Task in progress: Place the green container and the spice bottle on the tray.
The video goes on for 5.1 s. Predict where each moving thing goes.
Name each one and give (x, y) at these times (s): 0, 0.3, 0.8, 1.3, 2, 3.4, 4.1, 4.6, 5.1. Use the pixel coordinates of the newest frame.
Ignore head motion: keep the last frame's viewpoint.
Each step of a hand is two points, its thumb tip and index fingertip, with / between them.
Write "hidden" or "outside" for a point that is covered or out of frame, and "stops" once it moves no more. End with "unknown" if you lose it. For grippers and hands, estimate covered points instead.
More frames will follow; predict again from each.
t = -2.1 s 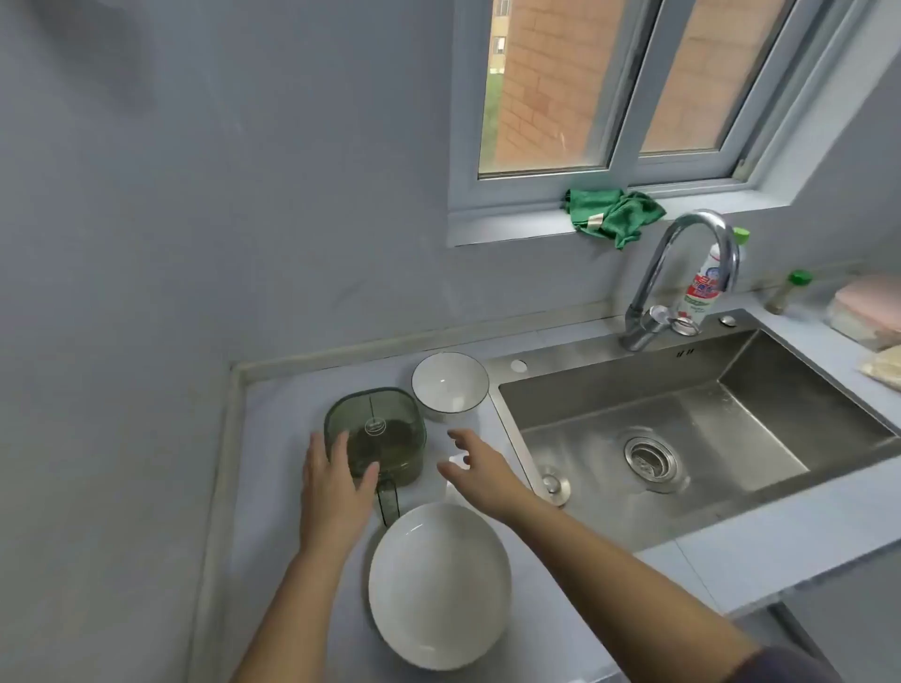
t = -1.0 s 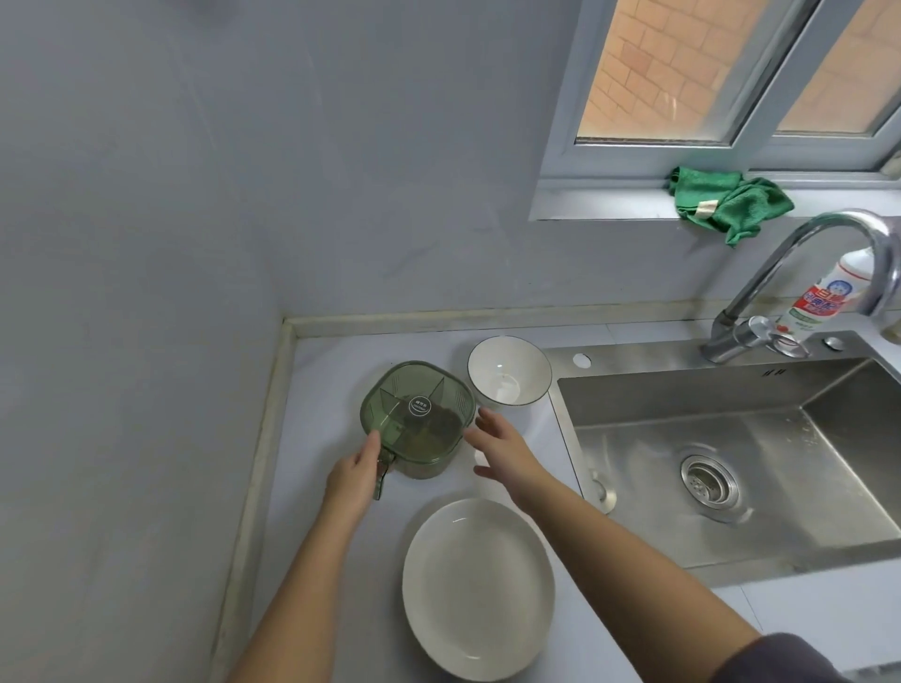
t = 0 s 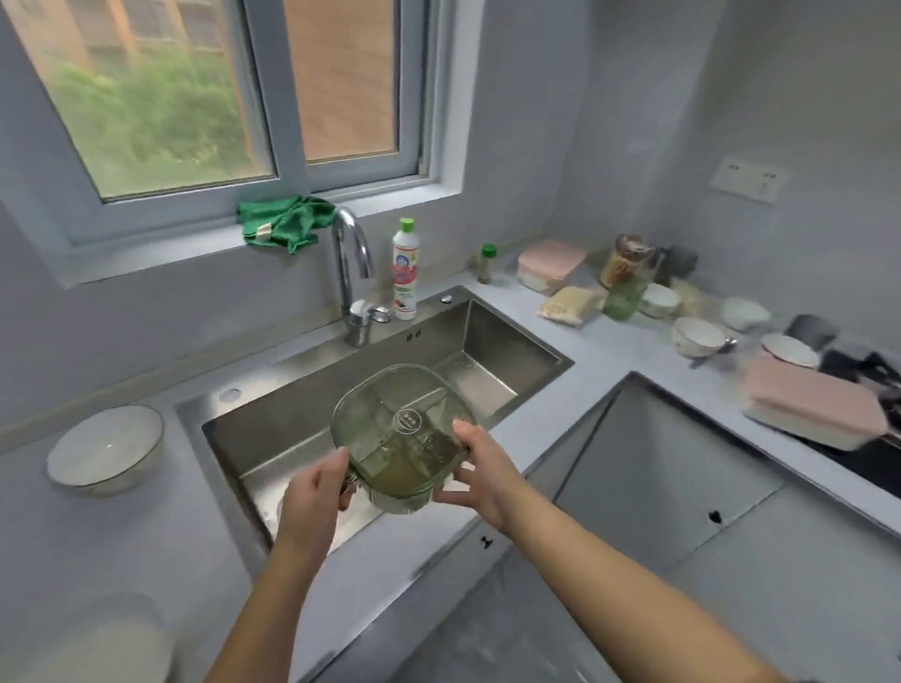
green lidded seasoning container: (403, 434) (613, 418) (678, 326) (680, 284) (570, 271) (562, 255) outside outside outside
green-capped spice bottle: (486, 263) (486, 263) (486, 263) (486, 263) (486, 263) (623, 255) outside outside outside
left hand: (350, 447)/(346, 485) (573, 411)/(566, 455) (641, 316)/(644, 343) (653, 271)/(649, 296) (555, 271)/(569, 290) (538, 266)/(551, 281) (851, 349)/(847, 380) outside outside
right hand: (453, 423)/(442, 430) (653, 418)/(637, 422) (710, 332)/(693, 337) (707, 289)/(696, 295) (591, 259)/(576, 272) (611, 258)/(614, 257) outside outside outside

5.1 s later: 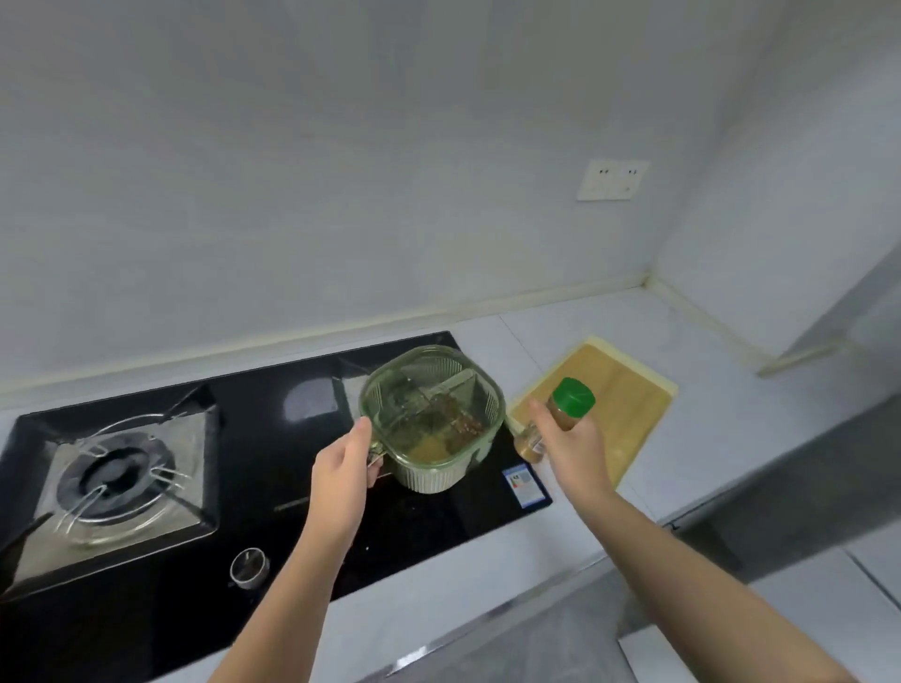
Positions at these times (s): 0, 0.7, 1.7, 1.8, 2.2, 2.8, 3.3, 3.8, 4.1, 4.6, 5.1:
green lidded seasoning container: (432, 415) (588, 382) (569, 391) (569, 383) (562, 346) (516, 321) (506, 320) (511, 312) (509, 311) (515, 316) (515, 316)
green-capped spice bottle: (556, 417) (677, 375) (688, 370) (690, 369) (692, 357) (647, 327) (641, 323) stops
wooden tray with cream rim: (598, 415) (598, 415) (598, 415) (601, 403) (597, 370) (558, 341) stops
left hand: (362, 416)/(372, 472) (555, 382)/(569, 418) (543, 395)/(558, 418) (542, 385)/(556, 409) (532, 336)/(536, 361) (488, 305)/(492, 327) (480, 301)/(475, 313) (542, 330)/(547, 304) (541, 330)/(545, 305) (548, 372)/(535, 368) (522, 404)/(525, 386)
right hand: (534, 402)/(532, 418) (653, 381)/(661, 388) (668, 381)/(673, 383) (670, 380)/(675, 382) (672, 371)/(680, 371) (629, 340)/(636, 340) stops

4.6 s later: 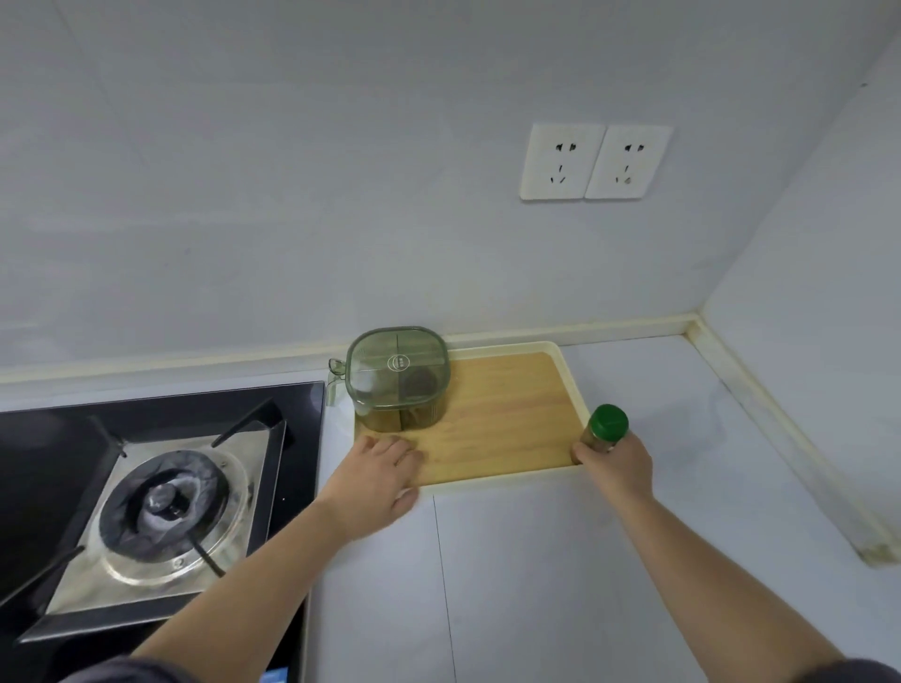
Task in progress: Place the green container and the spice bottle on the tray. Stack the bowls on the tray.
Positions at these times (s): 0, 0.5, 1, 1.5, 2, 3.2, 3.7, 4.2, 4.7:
left hand: (414, 488)/(408, 470) (376, 524)/(388, 495) (396, 495)/(406, 464) (277, 649)/(289, 584) outside unknown
right hand: (576, 447)/(590, 439) (579, 454)/(605, 439) (581, 457)/(609, 442) (419, 597)/(424, 547) outside unknown

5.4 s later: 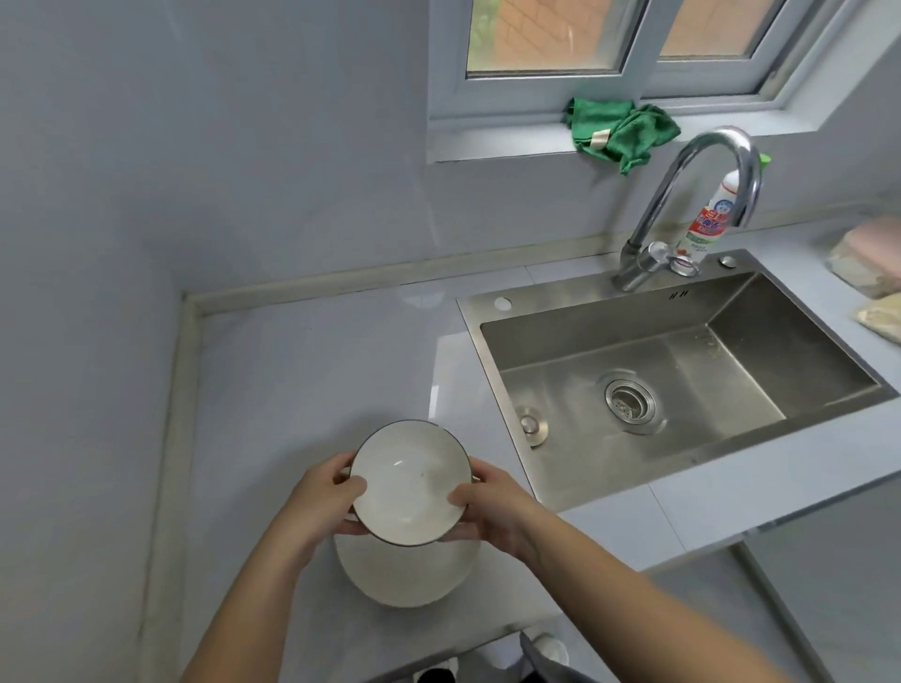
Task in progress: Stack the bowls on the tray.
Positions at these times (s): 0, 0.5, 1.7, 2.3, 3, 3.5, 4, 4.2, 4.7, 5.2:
white bowl with dark rim: (410, 482) (410, 520) (471, 491) (843, 628) outside outside hidden hidden hidden hidden
white plate: (407, 552) (407, 552) (460, 508) (815, 636) outside outside outside hidden hidden hidden
left hand: (357, 486)/(378, 460) (354, 529)/(379, 499) (424, 487)/(408, 469) (820, 590)/(764, 537) outside outside unknown
right hand: (453, 507)/(432, 469) (455, 543)/(437, 502) (514, 490)/(516, 476) outside/(883, 640) outside outside unknown

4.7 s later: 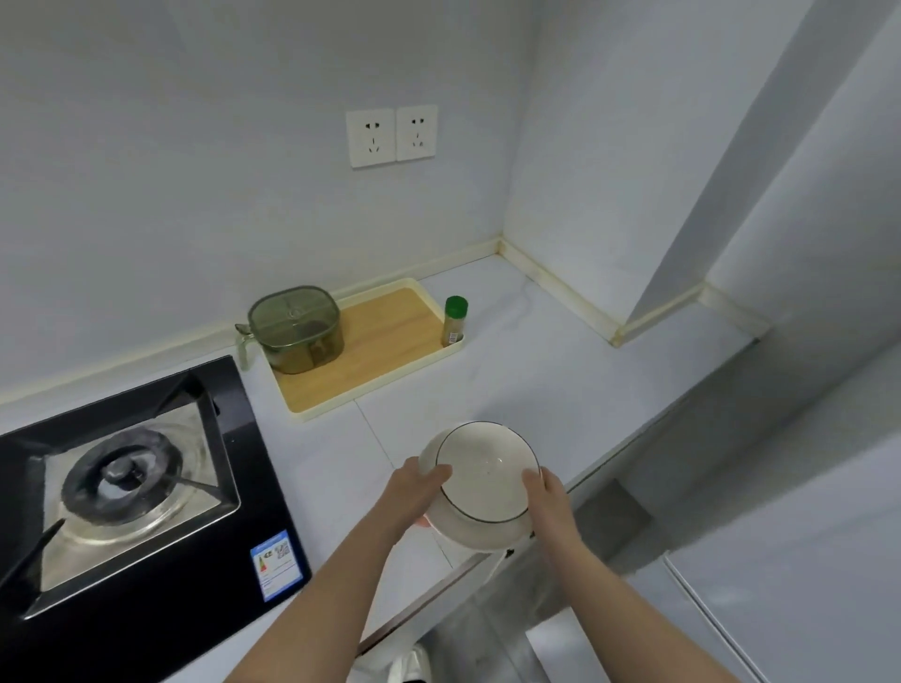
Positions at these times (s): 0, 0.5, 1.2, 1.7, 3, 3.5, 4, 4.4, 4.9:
green lidded seasoning container: (297, 328) (297, 328) (297, 328) (297, 328) (297, 328) (297, 328) (297, 328) (330, 315) (347, 308)
green-capped spice bottle: (453, 320) (453, 320) (453, 320) (453, 320) (453, 320) (453, 320) (453, 320) (474, 306) (488, 296)
wooden tray with cream rim: (362, 345) (362, 345) (362, 345) (362, 345) (362, 345) (362, 345) (367, 346) (392, 337) (406, 330)
white bowl with dark rim: (487, 472) (497, 405) (521, 355) (515, 287) (499, 258) stops
white plate: (477, 490) (490, 422) (515, 371) (509, 304) (496, 273) stops
left hand: (450, 463)/(447, 467) (465, 396)/(450, 410) (477, 376)/(477, 366) (486, 318)/(482, 309) (485, 299)/(466, 298) (394, 382)/(409, 381) (285, 405)/(284, 398) (317, 394)/(332, 382) (345, 387)/(362, 376)
right hand: (523, 468)/(523, 472) (527, 403)/(526, 418) (554, 394)/(542, 383) (550, 315)/(540, 319) (536, 292)/(528, 298) (472, 339)/(469, 334) (452, 345)/(451, 337) (473, 334)/(474, 322) (488, 323)/(485, 314)

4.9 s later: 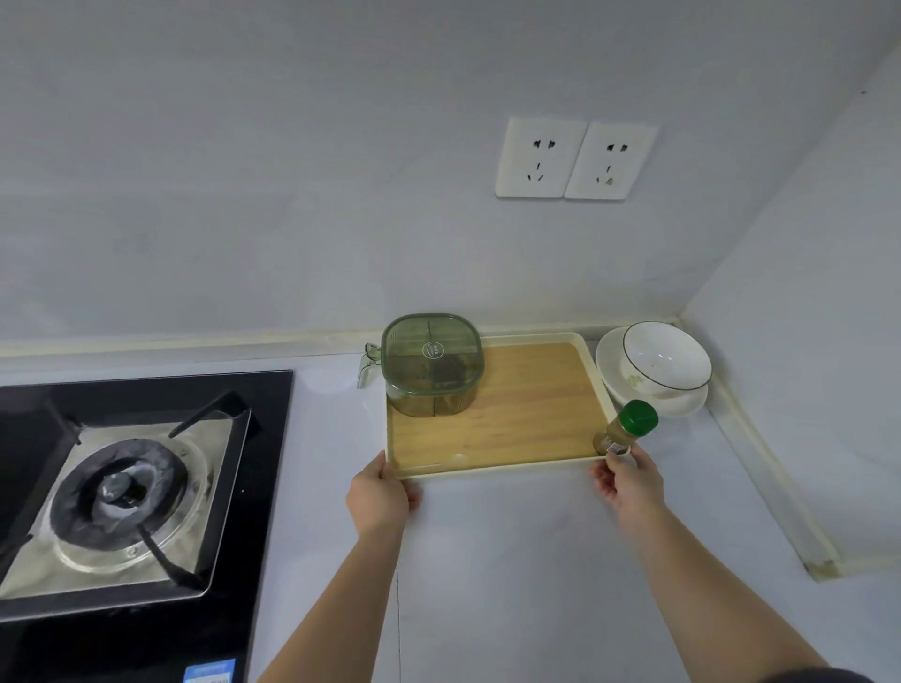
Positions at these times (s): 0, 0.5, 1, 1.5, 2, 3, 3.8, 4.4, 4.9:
left hand: (382, 479)/(410, 471) (349, 530)/(351, 512) outside unknown
right hand: (610, 457)/(610, 442) (507, 498)/(503, 493) outside outside outside outside outside outside outside

